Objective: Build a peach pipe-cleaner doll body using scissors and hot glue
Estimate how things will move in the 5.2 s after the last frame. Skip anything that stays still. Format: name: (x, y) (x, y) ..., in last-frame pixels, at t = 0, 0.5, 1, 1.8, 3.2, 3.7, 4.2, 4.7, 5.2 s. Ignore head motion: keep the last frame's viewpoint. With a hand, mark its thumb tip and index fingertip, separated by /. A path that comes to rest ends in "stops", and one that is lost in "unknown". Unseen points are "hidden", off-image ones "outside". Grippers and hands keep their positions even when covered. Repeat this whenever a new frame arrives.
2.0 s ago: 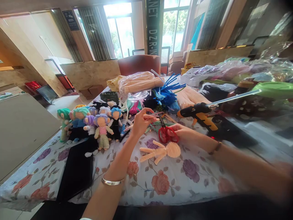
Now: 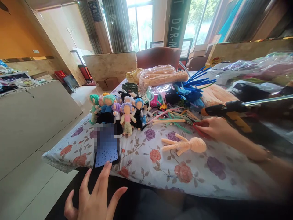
red-handled scissors: (200, 127) (199, 128) (202, 127) hidden (224, 127) stops
short peach pipe cleaner: hidden hidden hidden hidden (180, 105) (182, 111) (176, 113) (178, 113) (176, 109)
left hand: (116, 183)/(110, 164) (116, 153)/(107, 145) (154, 133)/(150, 128) (167, 121)/(169, 123) (172, 105)/(173, 112) (185, 114)/(194, 106) (179, 113)/(181, 108) (180, 114)/(179, 110) (172, 107)/(171, 99)

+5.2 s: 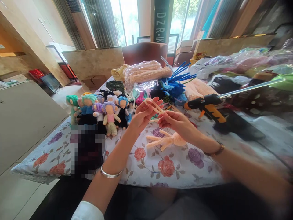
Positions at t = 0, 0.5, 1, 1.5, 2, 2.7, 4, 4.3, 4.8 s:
short peach pipe cleaner: (156, 106) (156, 107) (157, 108) (157, 109) (158, 109) (158, 115) (158, 113) (156, 113) (157, 107)
left hand: (153, 105)/(151, 97) (157, 108)/(157, 108) (158, 110)/(157, 109) (161, 111)/(161, 110) (157, 107)/(160, 105) (158, 106)/(157, 109) (155, 103)/(155, 104) (151, 102)/(154, 101) (163, 106)/(162, 104)
right hand: (163, 114)/(160, 120) (165, 111)/(163, 118) (164, 113)/(161, 120) (163, 115)/(161, 124) (161, 117)/(164, 128) (159, 122)/(165, 133) (161, 118)/(164, 128) (163, 115)/(163, 124) (163, 115)/(165, 123)

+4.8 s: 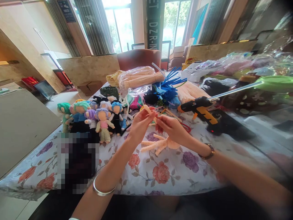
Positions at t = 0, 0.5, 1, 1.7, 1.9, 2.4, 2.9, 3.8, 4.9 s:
red-handled scissors: (184, 127) (184, 127) (184, 127) (184, 127) (184, 127) (184, 127) (184, 127) (176, 116) (174, 117)
short peach pipe cleaner: (149, 112) (149, 117) (152, 118) (154, 119) (153, 117) (152, 119) (149, 111) (150, 114) (155, 109)
left hand: (155, 111)/(155, 109) (159, 116)/(154, 116) (159, 118)/(153, 117) (158, 118)/(151, 116) (158, 117)/(151, 116) (161, 117)/(154, 116) (152, 109)/(153, 111) (156, 112)/(154, 110) (154, 113)/(156, 110)
right hand: (156, 120)/(158, 127) (160, 117)/(160, 120) (162, 116)/(161, 119) (166, 118)/(162, 121) (166, 112)/(163, 119) (162, 116)/(163, 123) (160, 117)/(162, 125) (170, 115)/(176, 117) (165, 110)/(166, 121)

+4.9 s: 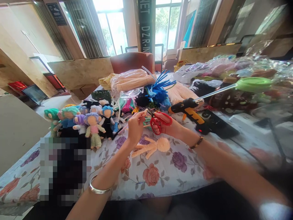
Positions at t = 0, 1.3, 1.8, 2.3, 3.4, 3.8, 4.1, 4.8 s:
red-handled scissors: (158, 120) (156, 124) (156, 126) (154, 128) (154, 126) (154, 124) (155, 121) (155, 125)
short peach pipe cleaner: (145, 112) (142, 115) hidden hidden (142, 117) (145, 114) (143, 115) (142, 118)
left hand: (144, 116)/(147, 113) (144, 113)/(145, 120) (146, 115)/(147, 120) (145, 116)/(146, 121) (145, 115)/(144, 115) (144, 115)/(144, 115) (147, 115)/(146, 116) (145, 116)/(145, 117)
right hand: (154, 113)/(155, 124) (153, 117)/(155, 130) (156, 128)/(163, 128) (157, 132)/(161, 132) (147, 127)/(152, 129) (148, 126)/(153, 126) (153, 122)/(156, 120) (150, 123)/(154, 130)

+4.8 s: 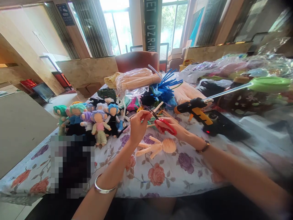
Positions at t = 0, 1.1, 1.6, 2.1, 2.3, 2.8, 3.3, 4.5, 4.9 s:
red-handled scissors: (162, 123) (162, 124) (159, 126) (160, 124) (165, 121) (171, 131) stops
short peach pipe cleaner: (147, 116) (148, 115) (148, 115) (148, 114) (148, 114) (153, 115) (156, 119) (159, 118) (160, 119)
left hand: (151, 114)/(151, 115) (152, 115)/(151, 116) (151, 115)/(150, 116) (152, 114)/(151, 116) (152, 114)/(151, 114) (156, 116)/(153, 116) (161, 123)/(156, 118) (159, 123)/(160, 124) (159, 122)/(160, 124)
right hand: (156, 121)/(159, 129) (156, 122)/(162, 132) (153, 124)/(161, 132) (154, 121)/(162, 127) (162, 122)/(167, 125) (166, 118)/(168, 122) (159, 124)/(159, 127) (162, 116)/(161, 119) (162, 117)/(160, 119)

